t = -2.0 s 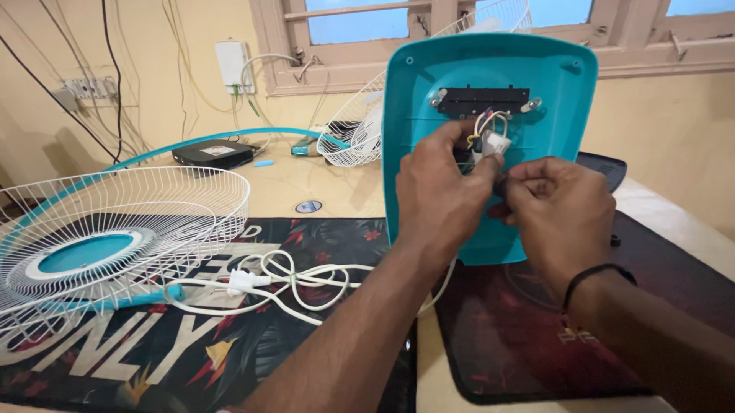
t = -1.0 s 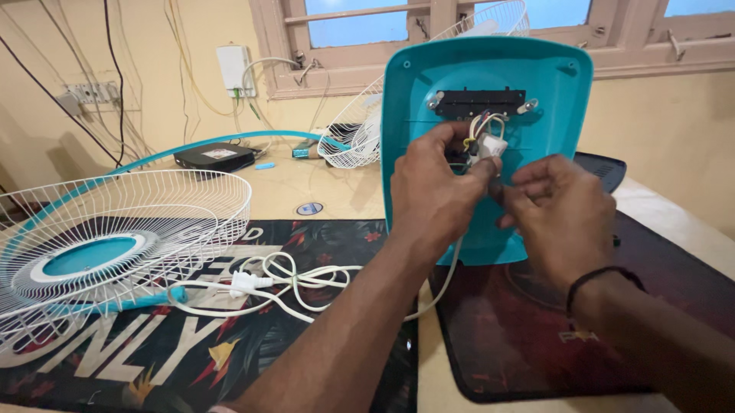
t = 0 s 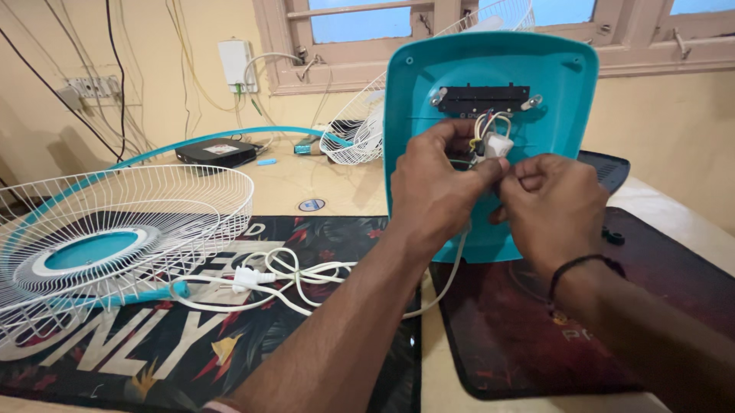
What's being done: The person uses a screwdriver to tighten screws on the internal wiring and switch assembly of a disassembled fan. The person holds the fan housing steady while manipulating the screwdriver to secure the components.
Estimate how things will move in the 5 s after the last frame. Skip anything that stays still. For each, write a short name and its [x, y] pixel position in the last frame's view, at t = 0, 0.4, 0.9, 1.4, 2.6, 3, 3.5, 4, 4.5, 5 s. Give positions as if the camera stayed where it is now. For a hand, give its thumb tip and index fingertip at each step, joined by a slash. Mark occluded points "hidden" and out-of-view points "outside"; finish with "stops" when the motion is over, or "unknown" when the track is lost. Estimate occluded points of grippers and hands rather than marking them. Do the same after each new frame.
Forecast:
yellow-handled screwdriver: hidden hidden hidden hidden hidden hidden [560, 180] [584, 172] [576, 170] [582, 147]
left hand: [502, 163]/[476, 133] [499, 165]/[484, 141] [490, 171]/[476, 147] [491, 169]/[472, 141] [416, 53]/[405, 36] [409, 59]/[392, 28] [422, 77]/[410, 37] [438, 67]/[425, 26] [453, 76]/[442, 36] [444, 95]/[437, 38]
right hand: [501, 171]/[508, 182] [505, 177]/[500, 187] [496, 182]/[497, 183] [555, 171]/[555, 163] [543, 179]/[543, 169] [534, 208]/[534, 210] [575, 178]/[564, 172] [616, 174]/[597, 186] [608, 168]/[588, 172] [589, 158]/[581, 167]

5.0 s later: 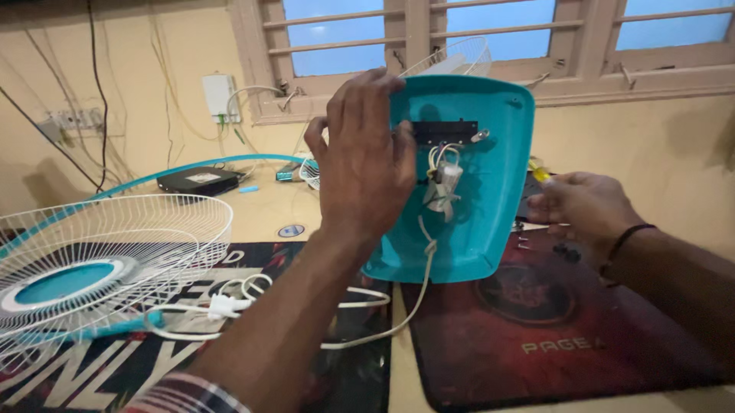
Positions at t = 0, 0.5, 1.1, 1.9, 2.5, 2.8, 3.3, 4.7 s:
teal plastic fan base housing: [442, 178] [434, 179] [432, 181] stops
yellow-handled screwdriver: [540, 173] [555, 138] [509, 157] [521, 165] [515, 173] [516, 173] [514, 174] [531, 143]
left hand: [406, 131]/[397, 83] [401, 47]/[397, 37] [436, 152]/[424, 100] [437, 151]/[405, 116] [445, 144]/[389, 123] [445, 144]/[392, 122] [446, 148]/[393, 122] [442, 149]/[396, 116]
right hand: [546, 184]/[540, 191] [552, 174]/[567, 157] [517, 180]/[514, 163] [518, 181]/[521, 157] [513, 179]/[504, 159] [515, 182]/[504, 160] [506, 183]/[496, 156] [542, 140]/[533, 148]

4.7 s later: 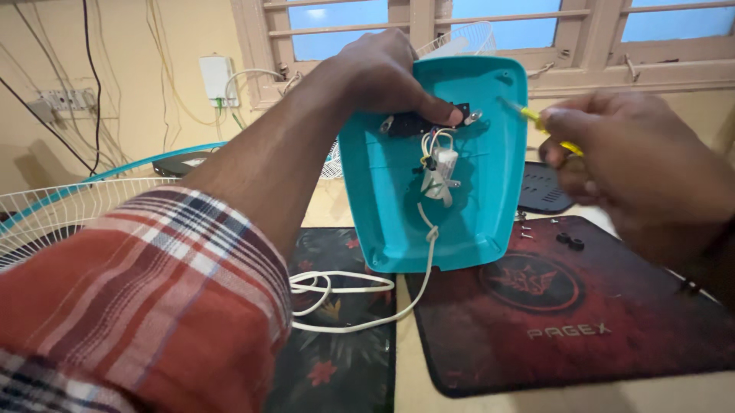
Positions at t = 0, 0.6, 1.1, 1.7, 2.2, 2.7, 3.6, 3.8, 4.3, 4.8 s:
yellow-handled screwdriver: [540, 122] [532, 135] [532, 133] [530, 138] [528, 135] [526, 138] [520, 131] [511, 121] [531, 108] [545, 140]
right hand: [551, 118]/[541, 127] [525, 145]/[544, 136] [527, 145]/[542, 133] [521, 149]/[535, 139] [517, 140]/[535, 139] [519, 144]/[543, 146] [528, 114]/[557, 133] [517, 105]/[544, 123] [545, 108]/[551, 109] [530, 146]/[529, 127]

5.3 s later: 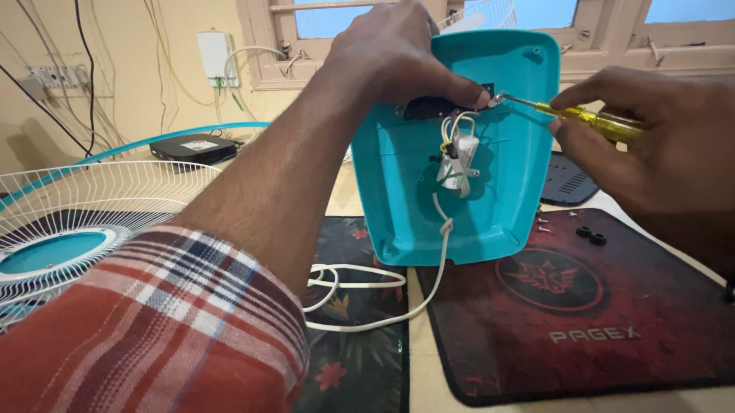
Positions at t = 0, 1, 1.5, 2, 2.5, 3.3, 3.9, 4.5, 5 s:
yellow-handled screwdriver: [574, 115] [567, 119] [570, 118] [562, 107] [546, 108] [546, 124] [568, 105] [564, 110] [560, 105]
left hand: [475, 113]/[416, 71] [475, 113]/[419, 69] [474, 114]/[419, 75] [478, 113]/[418, 72] [478, 113]/[415, 69] [478, 113]/[414, 73] [473, 111]/[416, 71] [475, 110]/[420, 55] [471, 113]/[416, 71]
right hand: [561, 126]/[564, 108] [556, 130]/[554, 113] [558, 130]/[557, 113] [546, 118]/[554, 110] [551, 108]/[556, 106] [549, 112]/[516, 133] [559, 120]/[556, 98] [550, 129]/[547, 110] [545, 123]/[547, 107]

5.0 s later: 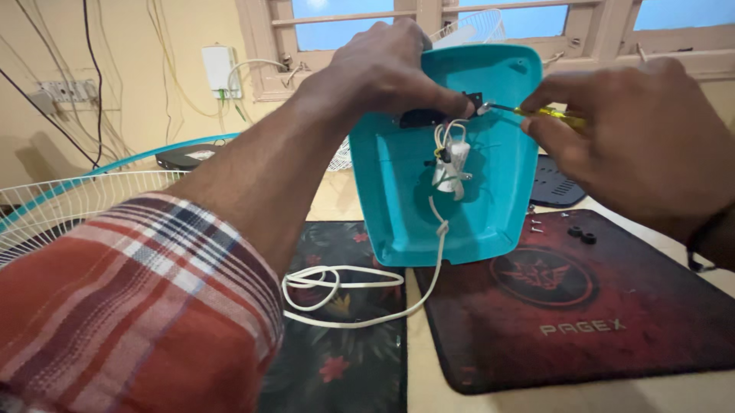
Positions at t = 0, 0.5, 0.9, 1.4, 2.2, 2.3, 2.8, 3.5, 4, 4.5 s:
yellow-handled screwdriver: [543, 112] [539, 121] [546, 125] [540, 116] [522, 125] [525, 128] [527, 130] [562, 124] [557, 123] [546, 118]
left hand: [460, 120]/[408, 81] [462, 119]/[411, 86] [466, 121]/[410, 85] [469, 120]/[411, 80] [473, 123]/[415, 68] [472, 122]/[413, 72] [471, 122]/[412, 80] [464, 117]/[440, 43] [467, 121]/[439, 55] [463, 118]/[438, 58]
right hand: [530, 129]/[531, 114] [521, 131]/[526, 118] [527, 133]/[534, 117] [523, 125]/[532, 114] [539, 120]/[542, 135] [529, 114]/[543, 136] [540, 120]/[554, 131] [567, 145]/[558, 116] [548, 133]/[538, 106] [537, 131]/[529, 107]

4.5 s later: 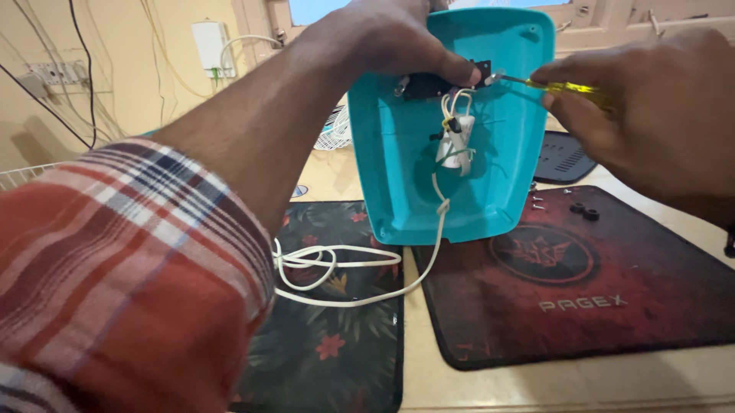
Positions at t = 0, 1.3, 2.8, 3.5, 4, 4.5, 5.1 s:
yellow-handled screwdriver: [556, 87] [533, 83] [567, 85] [560, 91] [545, 88] [530, 94] [534, 99]
left hand: [469, 90]/[443, 28] [469, 82]/[444, 56] [471, 91]/[440, 12] [471, 90]/[435, 30] [472, 95]/[434, 12] [469, 97]/[432, 26] [470, 84]/[437, 58]
right hand: [546, 100]/[538, 76] [543, 73]/[529, 100] [561, 100]/[550, 70] [552, 104]/[548, 85] [547, 92]/[539, 87] [536, 91]/[521, 99] [549, 92]/[516, 107]

